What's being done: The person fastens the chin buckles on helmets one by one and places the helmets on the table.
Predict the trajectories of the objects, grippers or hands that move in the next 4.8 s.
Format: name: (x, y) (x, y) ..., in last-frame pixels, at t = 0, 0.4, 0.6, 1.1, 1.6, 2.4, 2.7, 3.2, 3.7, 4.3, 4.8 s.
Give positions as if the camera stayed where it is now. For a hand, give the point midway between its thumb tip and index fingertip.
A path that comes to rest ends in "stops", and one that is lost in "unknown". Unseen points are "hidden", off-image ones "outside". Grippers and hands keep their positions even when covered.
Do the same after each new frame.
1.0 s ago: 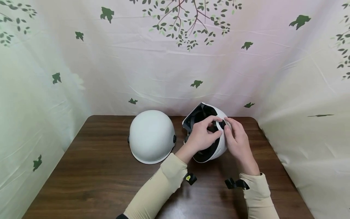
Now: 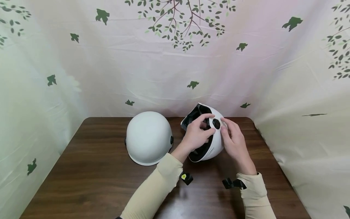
white helmet: (204, 133) (208, 135) (209, 135) (209, 134) (210, 134) (207, 135) (206, 135) (204, 136) (202, 137) (199, 139) (199, 139)
left hand: (218, 122) (210, 119) (207, 119) (198, 120) (194, 125) (189, 127) (188, 129) (186, 130) (187, 133) (187, 137) (186, 138)
right hand: (225, 123) (227, 122) (227, 122) (229, 122) (230, 123) (229, 123) (227, 123) (226, 124) (222, 126) (218, 128) (217, 128)

